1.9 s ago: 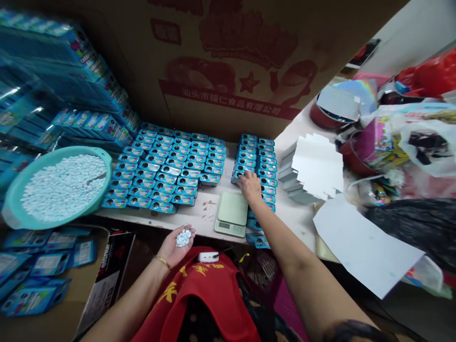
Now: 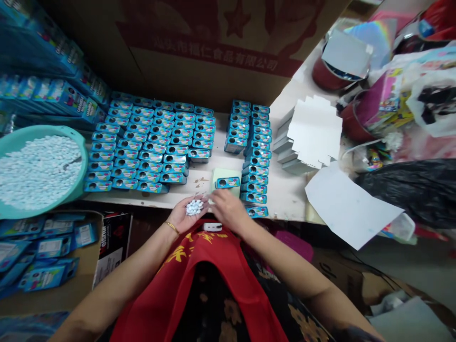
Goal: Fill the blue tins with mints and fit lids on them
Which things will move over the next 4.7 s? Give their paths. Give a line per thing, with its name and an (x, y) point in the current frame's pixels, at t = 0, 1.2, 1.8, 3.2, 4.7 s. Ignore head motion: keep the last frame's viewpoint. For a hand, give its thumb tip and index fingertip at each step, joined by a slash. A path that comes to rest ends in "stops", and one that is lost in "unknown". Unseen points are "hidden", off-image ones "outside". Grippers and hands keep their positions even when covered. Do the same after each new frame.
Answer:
handful of white mints: (194, 207) (174, 214) (182, 216) (203, 200) (173, 214)
blue mint tin: (227, 182) (227, 182) (227, 182) (222, 183) (196, 162)
blue mint tin: (235, 143) (235, 143) (235, 143) (235, 143) (221, 181)
left hand: (195, 198)/(200, 196) (174, 207)/(179, 202) (181, 208)/(187, 203) (204, 191)/(211, 190) (173, 205)/(178, 201)
right hand: (213, 205)/(207, 196) (255, 178)/(252, 174) (241, 186)/(237, 181) (221, 189)/(217, 188) (225, 186)/(224, 187)

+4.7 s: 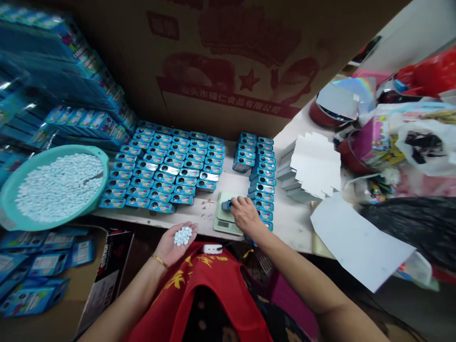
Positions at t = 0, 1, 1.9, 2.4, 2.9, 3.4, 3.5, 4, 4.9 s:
handful of white mints: (182, 236) (179, 239) (185, 236) (192, 242) (195, 245) (209, 227) (212, 223) (207, 223) (196, 243)
left hand: (184, 226)/(189, 223) (180, 230)/(185, 225) (186, 228)/(191, 223) (197, 231)/(202, 227) (201, 235)/(205, 233) (212, 219)/(215, 217) (214, 215)/(218, 212) (210, 215)/(214, 212) (200, 232)/(204, 230)
right hand: (235, 210)/(234, 212) (247, 213)/(244, 210) (236, 213)/(234, 211) (201, 245)/(197, 238) (203, 251)/(201, 249) (221, 226)/(217, 223) (228, 217)/(224, 216) (235, 215)/(230, 212) (205, 246)/(203, 244)

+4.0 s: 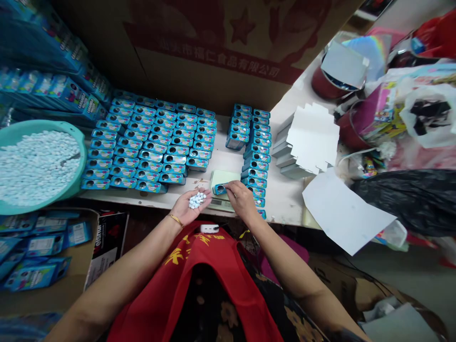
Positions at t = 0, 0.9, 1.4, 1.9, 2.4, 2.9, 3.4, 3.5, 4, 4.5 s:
handful of white mints: (197, 200) (185, 220) (188, 216) (188, 214) (163, 227) (157, 220) (168, 223) (172, 219) (182, 219) (183, 223)
blue mint tin: (225, 188) (225, 188) (225, 188) (224, 188) (217, 192) (172, 188) stops
blue mint tin: (237, 137) (237, 137) (237, 137) (237, 137) (237, 137) (237, 137) (232, 144) (228, 159) (227, 189) (227, 189)
left hand: (200, 193)/(204, 189) (189, 210)/(193, 208) (190, 207)/(195, 204) (191, 206)/(195, 204) (165, 218)/(168, 215) (161, 211)/(164, 208) (171, 212)/(174, 209) (176, 210)/(179, 206) (188, 206)/(194, 204) (189, 211)/(196, 209)
right hand: (225, 191)/(220, 189) (194, 222)/(192, 221) (226, 187)/(223, 186) (228, 190)/(226, 182) (218, 199)/(215, 188) (198, 179)/(196, 170) (236, 145)/(234, 148) (233, 163)/(231, 164) (190, 223)/(185, 212) (191, 226)/(187, 224)

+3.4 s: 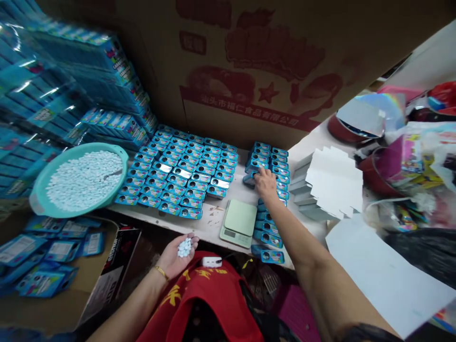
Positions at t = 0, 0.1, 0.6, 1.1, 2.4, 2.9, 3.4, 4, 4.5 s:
handful of white mints: (185, 248) (190, 244) (199, 246) (199, 251) (208, 246) (204, 260) (222, 239) (191, 246) (186, 248)
blue mint tin: (253, 177) (249, 191) (246, 221) stops
left hand: (189, 237)/(192, 234) (194, 235)/(198, 232) (206, 233)/(212, 232) (206, 239)/(213, 237) (213, 238)/(218, 233) (210, 256)/(219, 247) (229, 236)/(237, 226) (197, 240)/(201, 233) (193, 239)/(196, 234)
right hand: (256, 179)/(255, 181) (254, 197)/(251, 197) (207, 253)/(203, 239) (207, 257)/(203, 253) (251, 233)/(245, 229) (214, 259)/(213, 257) (238, 233)/(233, 230) (276, 227)/(271, 223) (249, 228)/(252, 212)

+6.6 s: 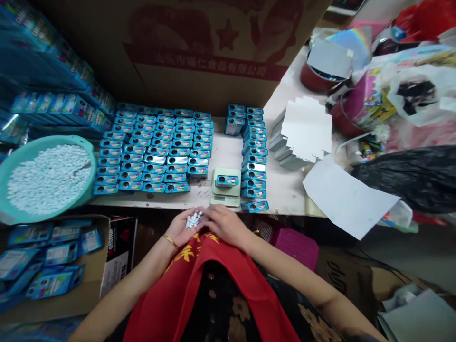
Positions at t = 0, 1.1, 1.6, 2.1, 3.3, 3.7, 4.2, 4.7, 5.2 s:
handful of white mints: (193, 220) (197, 215) (189, 222) (199, 216) (192, 217) (193, 209) (191, 208) (172, 224) (173, 226)
blue mint tin: (227, 181) (227, 181) (227, 181) (227, 181) (227, 181) (227, 181) (226, 180) (194, 180) (196, 180)
left hand: (195, 210)/(200, 208) (199, 205)/(205, 202) (190, 212)/(195, 208) (200, 205)/(206, 202) (193, 205)/(198, 204) (194, 198)/(200, 196) (193, 197)/(195, 198) (174, 213)/(176, 212) (174, 214)/(175, 214)
right hand: (209, 221)/(204, 213) (226, 182)/(220, 180) (249, 174)/(245, 172) (225, 193)/(219, 190) (202, 200)/(200, 198) (230, 175)/(229, 175) (230, 185)/(229, 172) (197, 186)/(194, 177) (231, 124)/(230, 124)

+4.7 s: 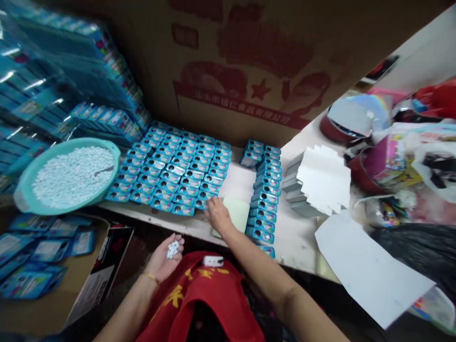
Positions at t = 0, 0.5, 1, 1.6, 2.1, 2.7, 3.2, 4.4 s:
handful of white mints: (172, 250) (172, 252) (193, 243) (194, 260) (204, 254) (206, 242) (202, 254) (187, 248)
blue mint tin: (252, 156) (250, 158) (232, 207) (236, 212) (236, 212) (236, 212) (236, 212) (243, 171)
left hand: (177, 237)/(180, 237) (176, 238)/(177, 238) (197, 231)/(201, 230) (200, 244)/(208, 242) (209, 242)/(212, 243) (211, 230)/(219, 228) (207, 238)/(217, 237) (190, 238)/(194, 234)
right hand: (206, 213)/(205, 203) (251, 158)/(249, 158) (237, 213)/(234, 212) (203, 263)/(200, 260) (213, 258)/(208, 253) (235, 214)/(229, 211) (209, 257)/(204, 251) (247, 175)/(247, 167)

